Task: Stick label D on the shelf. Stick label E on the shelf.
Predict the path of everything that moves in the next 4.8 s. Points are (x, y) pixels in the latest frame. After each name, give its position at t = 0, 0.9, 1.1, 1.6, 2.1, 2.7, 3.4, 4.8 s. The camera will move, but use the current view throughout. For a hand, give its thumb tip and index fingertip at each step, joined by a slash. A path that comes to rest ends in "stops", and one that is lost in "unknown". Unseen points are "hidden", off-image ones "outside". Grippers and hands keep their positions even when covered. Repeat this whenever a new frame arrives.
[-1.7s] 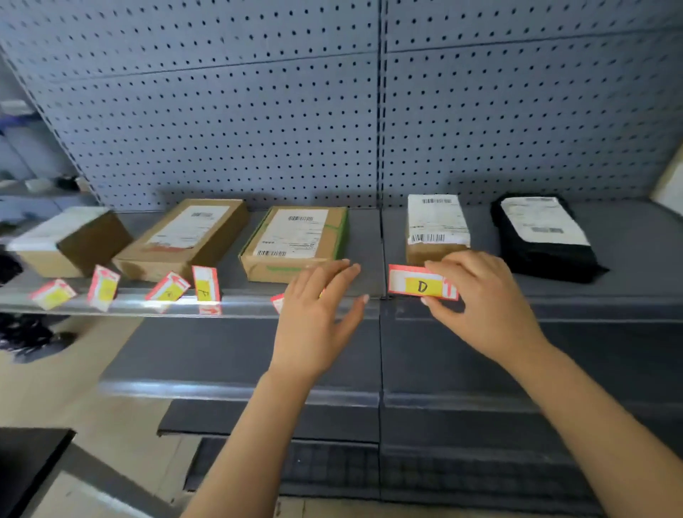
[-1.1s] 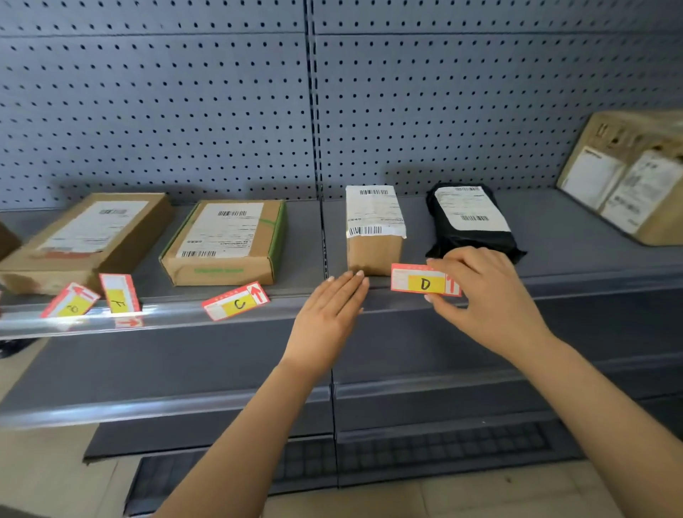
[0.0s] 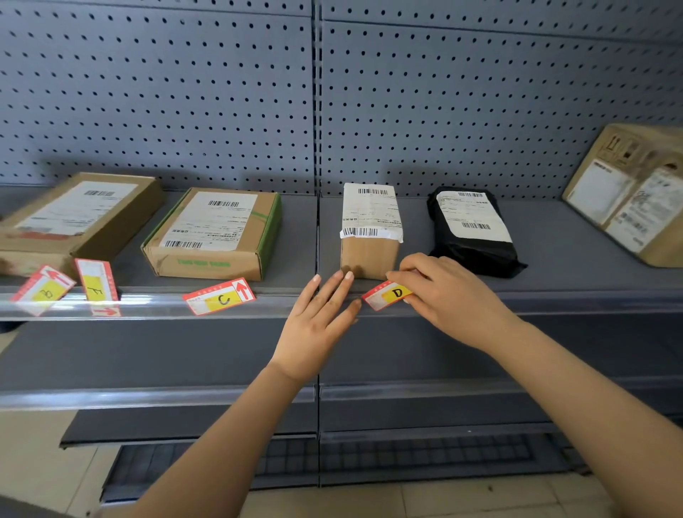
left hand: (347, 312)/(354, 297) (286, 336)/(277, 308) (193, 363)/(174, 329) outside outside (196, 398)/(178, 353) outside outside
right hand: (413, 297)/(394, 273) (334, 335)/(324, 307) (236, 355)/(228, 317) (57, 422)/(42, 378) (17, 381)/(3, 341) (247, 385)/(242, 344) outside outside

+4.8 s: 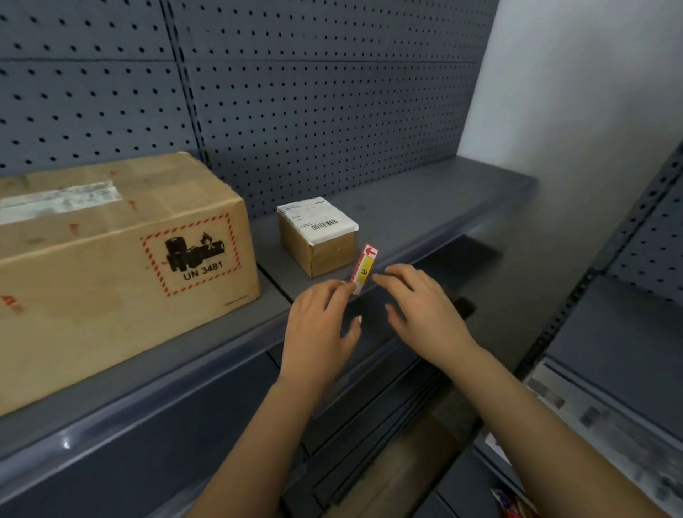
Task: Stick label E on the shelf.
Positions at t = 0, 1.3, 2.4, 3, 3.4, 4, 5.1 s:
red and yellow label E: (364, 269) (325, 262) hidden hidden outside outside outside
left hand: (356, 320)/(351, 286) (313, 280)/(295, 252) unknown
right hand: (390, 311)/(376, 277) (347, 269)/(337, 239) unknown

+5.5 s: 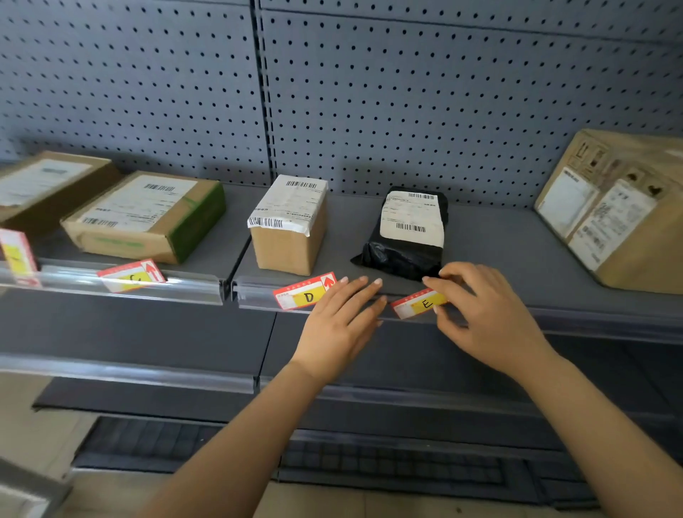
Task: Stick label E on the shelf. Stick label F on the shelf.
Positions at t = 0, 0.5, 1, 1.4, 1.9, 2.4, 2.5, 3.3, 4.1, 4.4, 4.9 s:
red and yellow label F: (18, 256) (18, 256) (18, 256) (18, 256) (18, 256) (18, 256) (19, 255) outside (102, 320) (250, 400) (491, 516)
left hand: (376, 315)/(379, 296) (292, 328)/(267, 296) (88, 433)/(13, 409) outside outside outside outside outside (83, 334)/(78, 289) (195, 396)/(207, 365) (423, 513)/(469, 484)
right hand: (442, 308)/(430, 277) (324, 310)/(311, 277) (136, 387)/(93, 344) outside outside (17, 262)/(4, 226) (25, 261)/(10, 225) outside (33, 340)/(27, 303) (210, 454)/(221, 395) outside

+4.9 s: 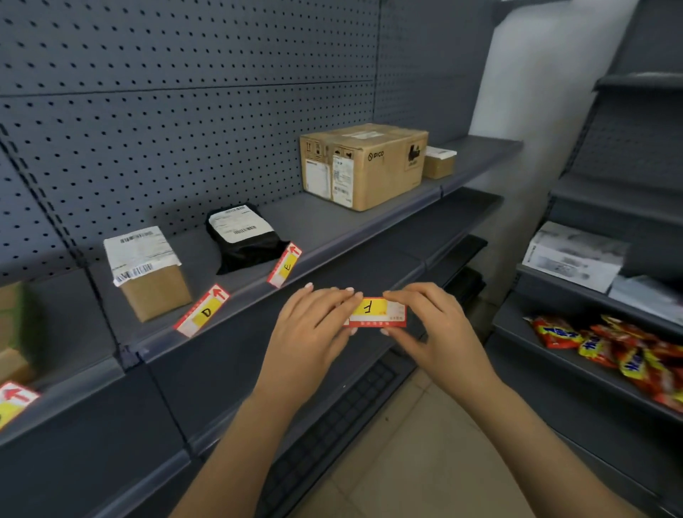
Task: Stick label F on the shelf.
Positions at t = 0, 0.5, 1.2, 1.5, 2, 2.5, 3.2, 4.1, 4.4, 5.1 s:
red and yellow label F: (375, 312) (400, 223) (426, 196) (449, 187) (444, 196) (420, 182) (356, 381) stops
left hand: (352, 327)/(357, 293) (388, 240)/(383, 215) (419, 195)/(421, 180) (444, 187)/(445, 174) (439, 195)/(436, 179) (417, 179)/(415, 167) (391, 196)/(389, 195) (421, 228)/(410, 222) (431, 255)/(418, 248) (407, 312)/(395, 305)
right hand: (386, 330)/(385, 292) (408, 238)/(417, 199) (434, 190)/(431, 175) (452, 190)/(454, 172) (445, 190)/(440, 183) (423, 194)/(418, 174) (412, 193)/(406, 188) (427, 215)/(421, 207) (439, 249)/(431, 238) (414, 311)/(402, 298)

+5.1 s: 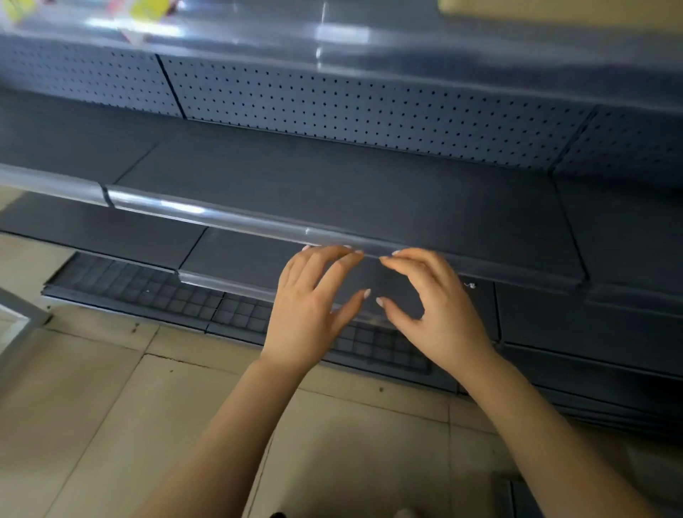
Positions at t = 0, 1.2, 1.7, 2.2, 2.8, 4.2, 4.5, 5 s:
red and yellow label F: (367, 327) (367, 327) (367, 327) (372, 320) (371, 315) (306, 366) (271, 356) (212, 251)
left hand: (363, 286)/(354, 253) (341, 357)/(341, 345) (351, 344)/(351, 331) (355, 336)/(351, 325) (359, 328)/(355, 318) (300, 370)/(296, 356) (264, 364)/(258, 344) (127, 281)/(98, 223)
right hand: (383, 299)/(385, 259) (368, 369)/(365, 351) (369, 349)/(366, 333) (371, 330)/(374, 319) (371, 324)/(373, 316) (315, 368)/(306, 356) (287, 357)/(273, 341) (254, 278)/(236, 226)

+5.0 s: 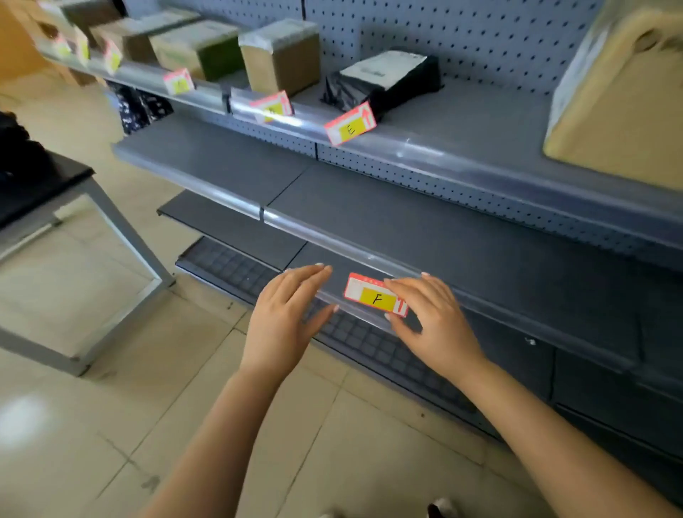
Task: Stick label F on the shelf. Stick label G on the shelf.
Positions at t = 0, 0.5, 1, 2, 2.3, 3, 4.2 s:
red and yellow label F: (377, 296) (623, 224) outside outside outside (664, 215) hidden
left hand: (333, 302)/(325, 270) (532, 243)/(533, 191) outside (593, 221)/(615, 187) (581, 221)/(612, 192) (589, 222)/(597, 204) (290, 258)/(271, 236)
right hand: (390, 312)/(386, 282) (616, 265)/(658, 211) outside outside outside outside/(679, 207) (322, 249)/(307, 215)

